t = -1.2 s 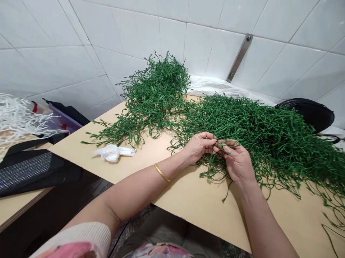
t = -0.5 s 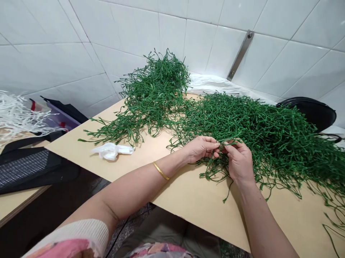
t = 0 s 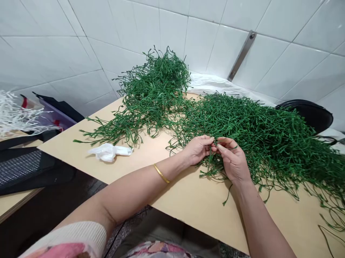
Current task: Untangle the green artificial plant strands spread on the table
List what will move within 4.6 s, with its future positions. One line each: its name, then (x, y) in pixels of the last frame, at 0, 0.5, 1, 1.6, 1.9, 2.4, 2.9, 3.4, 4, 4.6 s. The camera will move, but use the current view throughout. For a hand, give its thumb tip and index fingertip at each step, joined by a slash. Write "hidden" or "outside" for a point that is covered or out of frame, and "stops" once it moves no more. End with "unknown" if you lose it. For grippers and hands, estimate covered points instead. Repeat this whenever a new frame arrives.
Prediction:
green artificial plant strand: (215, 147) (218, 149) (215, 147) (217, 149) (220, 149) stops
left hand: (215, 140)/(211, 141) (221, 143)/(214, 144) (216, 143)/(211, 140) (221, 146)/(212, 144) (224, 148)/(217, 148) (220, 145)/(215, 147) (222, 142)/(213, 143) stops
right hand: (219, 146)/(220, 141) (224, 142)/(224, 144) (219, 143)/(217, 140) (218, 146)/(219, 146) (221, 145)/(220, 145) (228, 143)/(229, 144) (230, 144)/(230, 143) (225, 144)/(228, 145) (223, 144)/(227, 145) (225, 142)/(221, 148)

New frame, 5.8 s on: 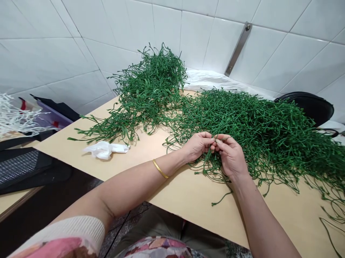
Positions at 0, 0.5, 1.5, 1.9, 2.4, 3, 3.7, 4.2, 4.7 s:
left hand: (218, 141)/(211, 139) (218, 142)/(212, 141) (212, 131)/(208, 134) (213, 132)/(209, 135) (215, 132)/(209, 135) (221, 143)/(216, 139) (223, 143)/(220, 144) (221, 140)/(218, 140) (214, 136)/(210, 136)
right hand: (217, 141)/(218, 138) (214, 141)/(215, 145) (212, 144)/(211, 153) (219, 140)/(218, 131) (216, 140)/(212, 138) (223, 140)/(222, 140) (221, 138)/(220, 137) (220, 141)/(219, 142) (223, 138)/(216, 140)

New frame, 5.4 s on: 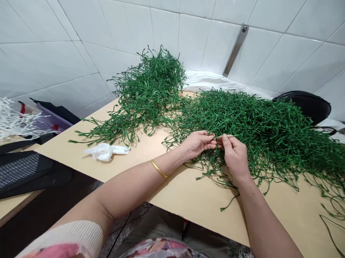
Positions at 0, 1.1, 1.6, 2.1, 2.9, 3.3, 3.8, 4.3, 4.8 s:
left hand: (213, 138)/(211, 135) (215, 138)/(208, 138) (218, 139)/(211, 140) (217, 136)/(213, 138) (213, 136)/(211, 136) (218, 139)/(213, 139) (218, 137)/(213, 137) (218, 136)/(210, 135) (221, 142)/(215, 141)
right hand: (223, 136)/(217, 141) (212, 145)/(214, 136) (220, 138)/(218, 140) (219, 143)/(216, 144) (221, 137)/(223, 138) (221, 136)/(223, 138) (238, 133)/(255, 126) (223, 138)/(217, 141) (221, 138)/(219, 141)

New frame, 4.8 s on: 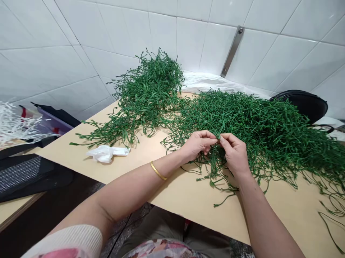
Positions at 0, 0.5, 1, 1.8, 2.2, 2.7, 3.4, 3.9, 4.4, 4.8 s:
left hand: (219, 141)/(214, 141) (217, 136)/(212, 139) (212, 135)/(208, 134) (212, 134)/(209, 133) (219, 141)/(215, 140) (214, 140)/(213, 138) (218, 144)/(213, 140) (212, 137)/(209, 136) (213, 140)/(218, 138) (217, 142)/(213, 142)
right hand: (219, 138)/(218, 141) (219, 140)/(213, 139) (213, 142)/(209, 138) (225, 135)/(221, 142) (222, 136)/(220, 138) (218, 138)/(217, 139) (218, 137)/(218, 135) (217, 139)/(215, 136) (219, 137)/(219, 140) (220, 137)/(220, 140)

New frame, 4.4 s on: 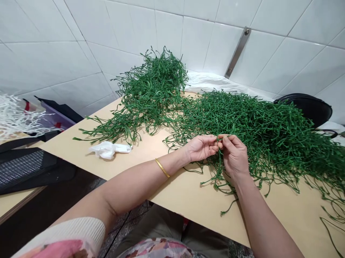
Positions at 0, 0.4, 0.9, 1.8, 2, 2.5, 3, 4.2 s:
green artificial plant strand: (219, 147) (220, 148) (220, 147) (221, 147) (221, 149) (217, 144) (225, 147) (244, 116)
left hand: (216, 140)/(221, 139) (221, 142)/(217, 142) (222, 137)/(218, 140) (222, 146)/(221, 145) (222, 144)/(218, 146) (222, 144)/(218, 144) (224, 144)/(221, 146) (258, 78)/(259, 81)
right hand: (223, 138)/(223, 141) (225, 138)/(224, 141) (233, 132)/(236, 130) (223, 136)/(220, 137) (223, 136)/(218, 139) (217, 139)/(214, 138) (231, 137)/(226, 136) (243, 135)/(237, 140)

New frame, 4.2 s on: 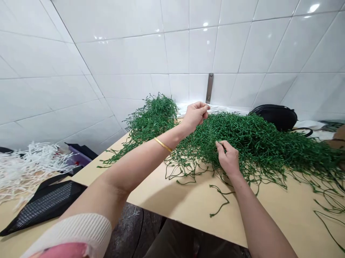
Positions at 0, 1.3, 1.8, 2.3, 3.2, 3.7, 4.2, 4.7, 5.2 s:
green artificial plant strand: (211, 130) (220, 149) (211, 162) (183, 148) hidden hidden hidden hidden hidden
green artificial plant strand: hidden hidden hidden hidden hidden hidden hidden (184, 169) (169, 156)
left hand: (209, 107)/(209, 109) (216, 141)/(216, 146) (217, 160)/(215, 162) (187, 133)/(186, 139) outside outside (204, 184)/(205, 181) (185, 178)/(185, 168) (167, 151)/(170, 145)
right hand: (217, 144)/(216, 148) (223, 142)/(225, 143) unknown

